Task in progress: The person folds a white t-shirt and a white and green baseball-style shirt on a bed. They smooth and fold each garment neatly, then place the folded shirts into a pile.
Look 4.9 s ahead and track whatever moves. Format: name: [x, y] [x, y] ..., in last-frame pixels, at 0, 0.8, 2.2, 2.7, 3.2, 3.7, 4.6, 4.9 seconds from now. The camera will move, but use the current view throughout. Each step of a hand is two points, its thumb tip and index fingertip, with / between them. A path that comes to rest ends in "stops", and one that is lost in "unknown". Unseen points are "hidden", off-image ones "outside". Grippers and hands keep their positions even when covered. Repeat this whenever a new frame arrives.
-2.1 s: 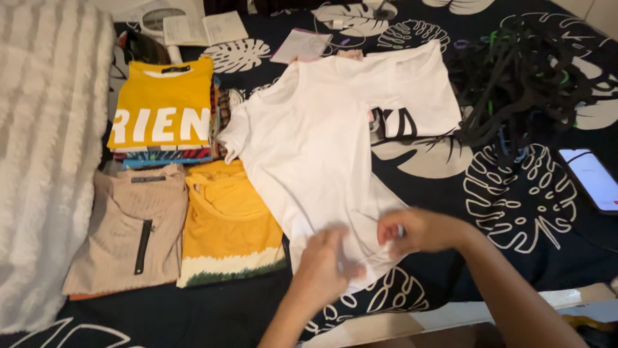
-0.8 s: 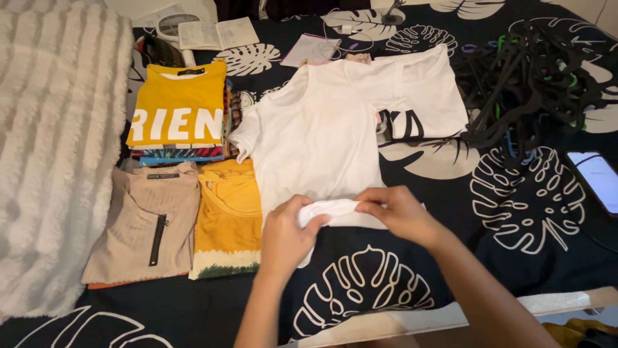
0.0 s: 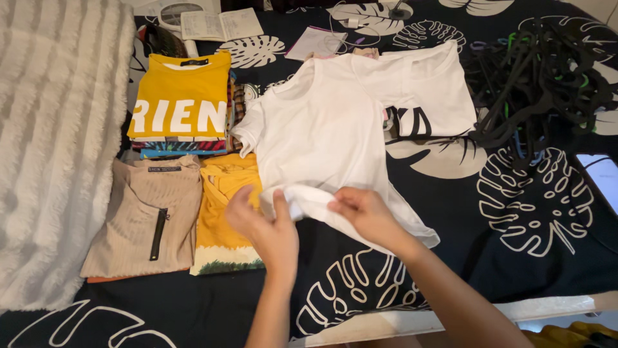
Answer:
plain white t-shirt: [321, 145] [330, 157] [337, 206] [345, 208] [340, 217] [338, 209] [341, 196] [344, 197]
left hand: [278, 195]/[249, 191] [266, 213]/[279, 206] [263, 185]/[283, 177] [321, 203]/[324, 186] [285, 178]/[312, 173] [290, 195]/[324, 182] [263, 230]/[252, 224] [291, 187]/[277, 183]
right hand: [330, 207]/[332, 210] [413, 150]/[395, 147] [409, 202]/[369, 202] [392, 178]/[374, 171] [370, 205]/[363, 204] [387, 175]/[386, 167] [478, 169]/[475, 163] [428, 181]/[442, 181]

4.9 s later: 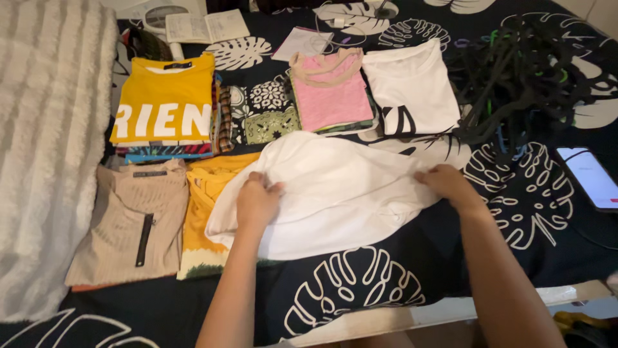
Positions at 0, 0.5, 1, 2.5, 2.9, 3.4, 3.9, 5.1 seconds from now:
plain white t-shirt: [333, 193] [324, 229] [305, 188] [330, 215] [337, 221] [329, 222] [345, 213] [270, 189]
left hand: [280, 186]/[266, 182] [224, 207]/[254, 203] [198, 156]/[217, 138] [236, 214]/[256, 204] [244, 242]/[266, 233] [213, 218]/[219, 214] [193, 234]/[202, 219] [188, 254]/[167, 246]
right hand: [415, 175]/[429, 175] [418, 218]/[401, 219] [420, 132]/[400, 132] [385, 201]/[373, 193] [384, 169]/[390, 163] [401, 209]/[412, 194] [502, 140]/[493, 143] [372, 217]/[378, 221]

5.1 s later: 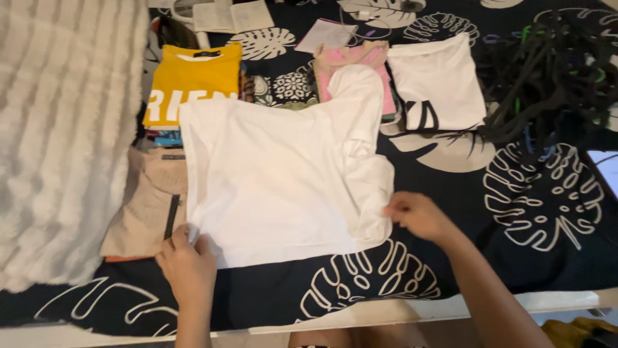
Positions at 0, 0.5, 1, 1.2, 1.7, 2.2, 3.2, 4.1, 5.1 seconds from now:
plain white t-shirt: [285, 179] [284, 181] [283, 183] [289, 181] [281, 180] [290, 178] [301, 186] [335, 257] [313, 243]
left hand: [205, 238]/[186, 229] [356, 228]/[339, 210] [343, 203]/[344, 206] [351, 206]/[351, 207] [333, 200]/[326, 186] [290, 208]/[288, 197] [162, 244]/[165, 256] [223, 225]/[207, 220] [97, 238]/[52, 211]
right hand: [384, 210]/[390, 214] [372, 213]/[378, 195] [384, 217]/[378, 214] [369, 220]/[358, 215] [376, 213]/[374, 206] [428, 281]/[421, 273] [454, 168]/[456, 171] [454, 201]/[452, 191] [478, 76]/[494, 64]

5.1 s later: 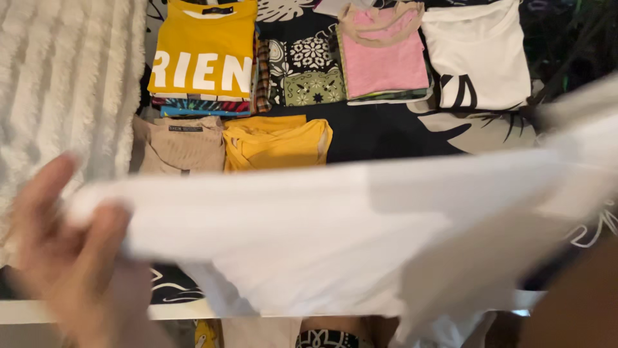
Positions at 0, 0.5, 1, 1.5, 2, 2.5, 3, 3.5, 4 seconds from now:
plain white t-shirt: [348, 232] [380, 191] [374, 208] [378, 204] [382, 215] [371, 210] [380, 216] stops
left hand: [117, 211]/[67, 178] [232, 91]/[214, 68] [326, 217]/[297, 185] [267, 264]/[253, 269] [244, 268]/[232, 274] [316, 200]/[327, 172] [344, 166]/[304, 143] [278, 133]/[275, 124] [283, 130]/[273, 126]
right hand: [550, 54]/[571, 41] [509, 22]/outside [368, 216]/[373, 179] [517, 215]/[543, 211] [528, 247]/[540, 259] [495, 187]/[480, 174] [506, 164]/[497, 153] [447, 115]/[470, 111] [467, 102]/[482, 99]

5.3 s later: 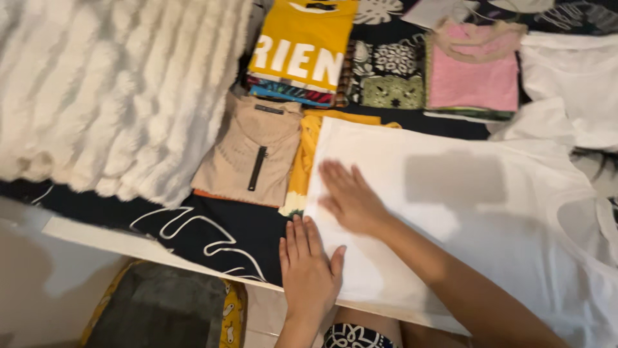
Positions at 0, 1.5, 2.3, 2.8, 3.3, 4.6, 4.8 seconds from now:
plain white t-shirt: [459, 222] [432, 234] [548, 22] [441, 205] [448, 204] [439, 213] [441, 208]
left hand: [341, 246]/[304, 217] [328, 149]/[315, 159] outside [298, 232]/[295, 209] [306, 196]/[290, 179] [514, 214]/[504, 198] [515, 215]/[507, 199]
right hand: [320, 201]/[324, 166] [577, 197]/[590, 198] outside [614, 288]/[610, 274] [609, 272]/[610, 276] [591, 198]/[592, 202] [569, 194]/[574, 193]

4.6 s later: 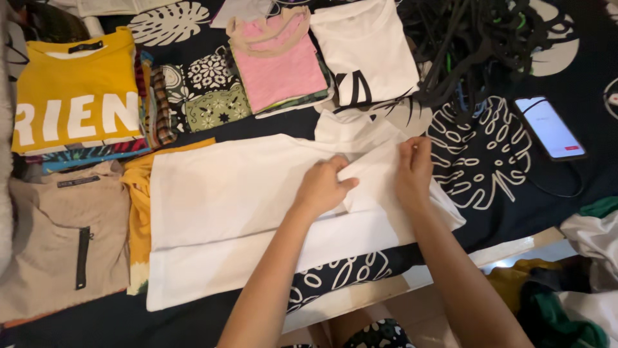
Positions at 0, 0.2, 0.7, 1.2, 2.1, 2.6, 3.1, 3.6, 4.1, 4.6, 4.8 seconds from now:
left hand: [355, 183]/[346, 170] [357, 183]/[347, 170] [361, 238]/[386, 215] [368, 217]/[354, 198] [400, 177]/[384, 144] [400, 176]/[382, 142] [399, 179]/[383, 146] [368, 183]/[359, 154] [339, 172]/[336, 145] [188, 157]/[179, 140] [182, 162]/[174, 159]
right hand: [404, 143]/[408, 146] [390, 146]/[394, 143] [445, 194]/[426, 187] [415, 191]/[430, 196] [413, 138]/[411, 132] [410, 126]/[413, 127] [447, 166]/[455, 158] [362, 92]/[372, 87] [335, 179]/[327, 154] [377, 115]/[386, 110] [368, 116]/[381, 115]

